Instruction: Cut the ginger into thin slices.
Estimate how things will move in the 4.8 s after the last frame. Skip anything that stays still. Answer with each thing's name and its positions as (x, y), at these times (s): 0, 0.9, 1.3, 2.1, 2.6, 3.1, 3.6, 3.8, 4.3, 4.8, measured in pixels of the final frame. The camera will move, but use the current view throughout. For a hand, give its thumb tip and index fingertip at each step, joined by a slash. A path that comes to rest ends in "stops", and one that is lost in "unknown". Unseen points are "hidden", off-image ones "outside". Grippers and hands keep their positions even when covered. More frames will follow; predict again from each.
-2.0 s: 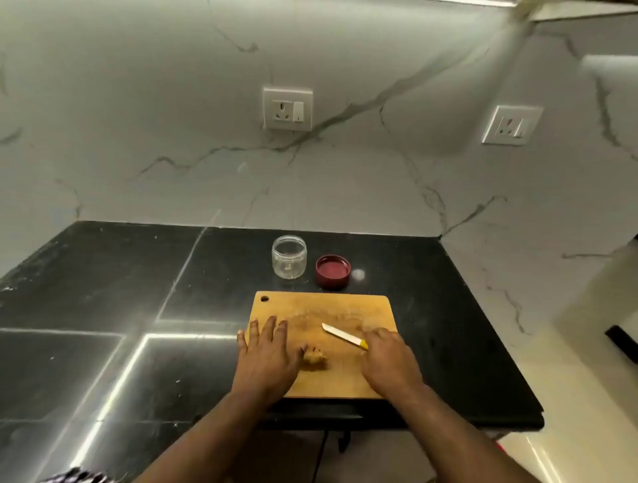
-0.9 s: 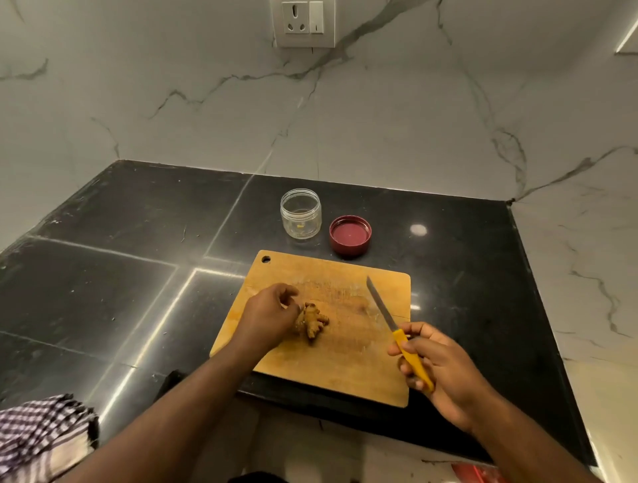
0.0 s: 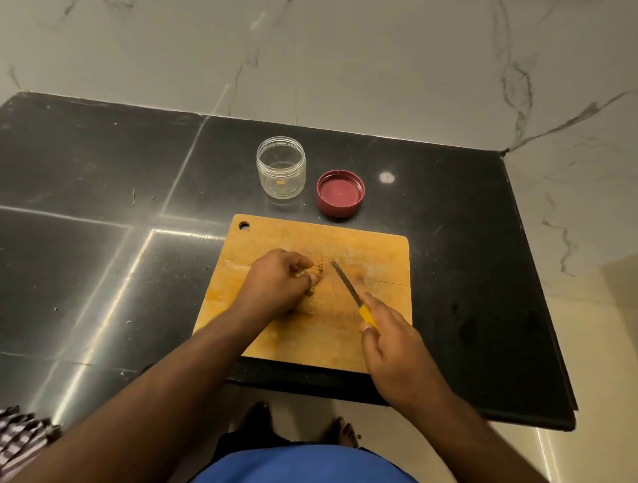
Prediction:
yellow-handled knife: (361, 305) (332, 290) (366, 296) (379, 310) (362, 322) (371, 324) (348, 326) (343, 322) (334, 312) (346, 336)
ginger root: (312, 275) (310, 275) (310, 276) (309, 280) (309, 283) (307, 287) (308, 294) stops
small ginger trimming: hidden hidden (347, 274) (375, 261) stops
left hand: (312, 272)/(309, 258) (312, 271)/(308, 260) (314, 272)/(307, 260) (318, 297)/(308, 261) (318, 300)/(305, 267) (305, 290)/(317, 273) (315, 296)/(312, 282) stops
right hand: (363, 320)/(359, 282) (339, 314)/(330, 278) (373, 328)/(364, 297) (383, 326)/(377, 290) (366, 339)/(363, 301) (375, 343)/(371, 305) (353, 355)/(349, 310) (347, 350)/(344, 306) (344, 340)/(335, 300) (354, 369)/(350, 322)

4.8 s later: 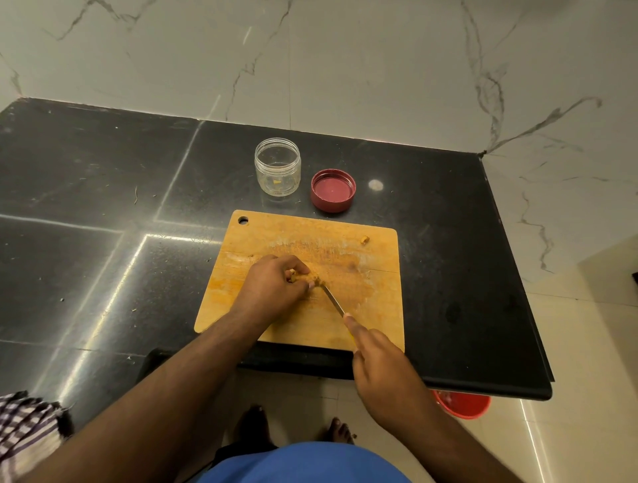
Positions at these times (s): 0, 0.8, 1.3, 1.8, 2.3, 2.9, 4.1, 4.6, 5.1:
yellow-handled knife: (342, 314) (381, 277) (393, 288) (372, 302) (341, 303) (360, 310) (340, 303) (330, 290) (330, 290)
left hand: (311, 278)/(307, 267) (313, 281)/(307, 269) (301, 289)/(307, 271) (311, 285)/(310, 264) (312, 286)/(306, 264) (300, 282)/(313, 259) (317, 293)/(309, 262) stops
right hand: (350, 344)/(345, 302) (388, 302)/(382, 268) (397, 305)/(392, 272) (376, 319)/(371, 283) (347, 327)/(344, 289) (364, 329)/(360, 291) (343, 315)/(339, 279) (338, 304)/(327, 270) (344, 313)/(332, 276)

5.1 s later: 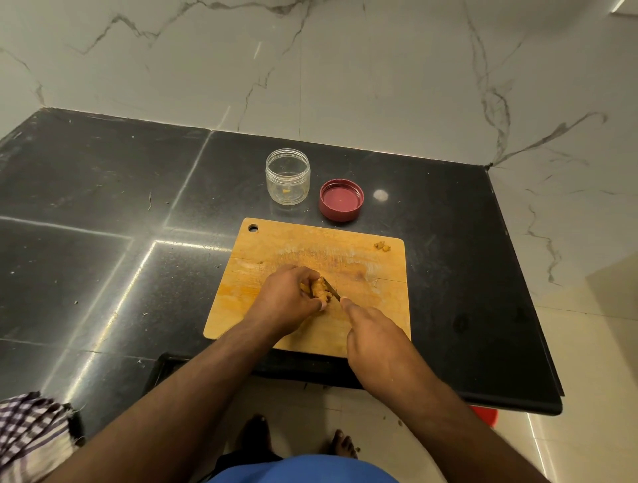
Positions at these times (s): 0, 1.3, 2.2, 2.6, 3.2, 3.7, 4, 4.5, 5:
yellow-handled knife: (339, 298) (361, 301) (355, 310) (358, 312) (341, 312) (334, 302) (345, 322) (357, 314) (388, 307)
ginger root: (319, 290) (321, 290) (319, 292) (318, 290) (319, 290) (317, 289) (317, 288) (311, 285) (306, 288)
right hand: (353, 320)/(341, 284) (369, 312)/(357, 280) (361, 324)/(353, 287) (362, 328)/(357, 289) (343, 327)/(338, 288) (343, 321)/(330, 287) (357, 348)/(345, 305) (366, 335)/(354, 298) (387, 327)/(380, 292)

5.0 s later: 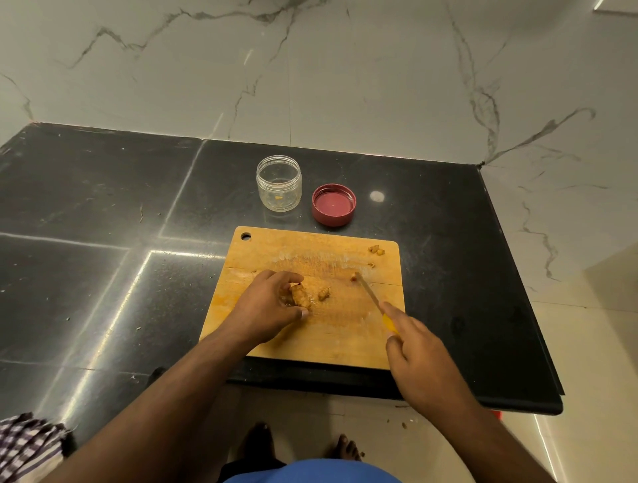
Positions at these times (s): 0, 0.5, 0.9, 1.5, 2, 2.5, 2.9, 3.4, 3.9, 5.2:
yellow-handled knife: (383, 313) (386, 305) (379, 320) (370, 326) (355, 334) (351, 338) (353, 334) (388, 324) (408, 322) (340, 307)
ginger root: (300, 296) (300, 296) (301, 297) (305, 302) (305, 308) (306, 305) (294, 292) (304, 291) (346, 287) (318, 290)
left hand: (308, 310)/(301, 274) (309, 309)/(301, 274) (297, 303)/(303, 275) (305, 309)/(300, 291) (300, 317)/(300, 298) (304, 310)/(300, 292) (296, 293)/(303, 276) (306, 294)/(305, 274) (342, 289)/(346, 271) (320, 293)/(319, 276)
right hand: (383, 333)/(374, 297) (393, 323)/(386, 288) (387, 338)/(377, 304) (377, 345)/(370, 308) (363, 352)/(355, 315) (359, 357)/(351, 318) (361, 353)/(351, 314) (395, 343)/(389, 308) (409, 341)/(408, 307) (345, 336)/(339, 297)

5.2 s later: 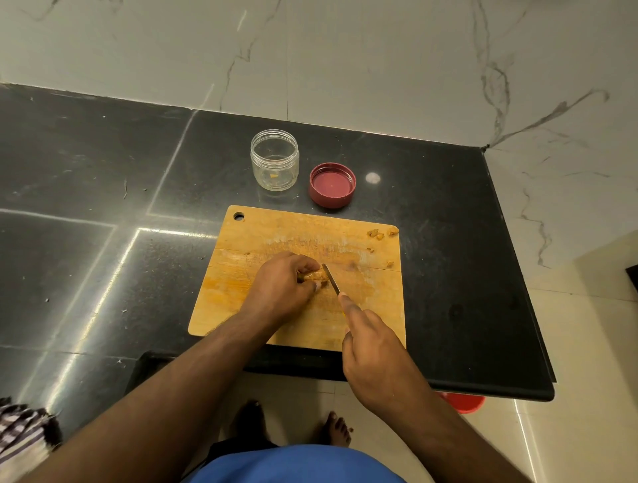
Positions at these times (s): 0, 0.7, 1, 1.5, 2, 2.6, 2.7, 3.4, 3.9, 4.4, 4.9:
yellow-handled knife: (339, 294) (345, 311) (371, 308) (337, 291) (331, 284) (370, 311) (366, 309) (333, 294) (340, 308) (346, 311) (370, 316)
ginger root: (315, 275) (316, 276) (318, 277) (315, 277) (315, 277) (314, 277) (313, 278) (312, 277) (312, 276) (313, 278) (303, 269)
left hand: (317, 278)/(316, 260) (317, 277)/(315, 259) (318, 278)/(315, 260) (317, 277)/(316, 259) (317, 277)/(315, 260) (316, 278)/(313, 259) (316, 278)/(313, 261) (316, 277)/(311, 259) (316, 276)/(310, 261) (314, 279)/(311, 259) (307, 269)/(301, 252)
right hand: (343, 324)/(338, 283) (350, 343)/(346, 299) (371, 327)/(365, 286) (341, 322)/(337, 280) (342, 313)/(331, 276) (377, 331)/(366, 289) (372, 326)/(363, 284) (341, 323)/(333, 281) (345, 340)/(340, 295) (350, 333)/(346, 290) (373, 336)/(367, 296)

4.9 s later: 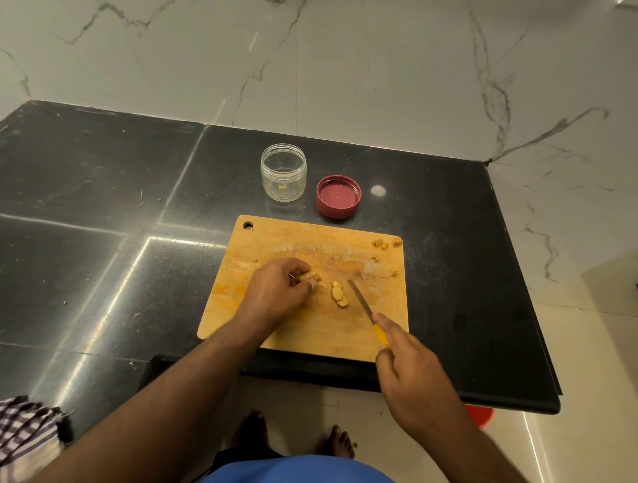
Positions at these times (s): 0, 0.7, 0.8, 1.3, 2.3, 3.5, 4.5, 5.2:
yellow-handled knife: (374, 323) (369, 349) (339, 350) (311, 337) (358, 312) (357, 321) (344, 303) (363, 332)
ginger root: (309, 277) (288, 261) (288, 259) (278, 262) (330, 288) stops
thin ginger slice: (342, 302) (335, 302) (310, 300) (284, 309) hidden hidden hidden hidden
left hand: (312, 277)/(307, 261) (292, 260)/(287, 248) (292, 259)/(286, 247) (283, 262)/(279, 250) (331, 291)/(327, 270) stops
right hand: (376, 342)/(371, 303) (366, 370)/(364, 327) (342, 373)/(338, 328) (317, 370)/(311, 326) (361, 339)/(360, 296) (361, 357)/(360, 311) (350, 336)/(343, 294) (367, 358)/(358, 316)

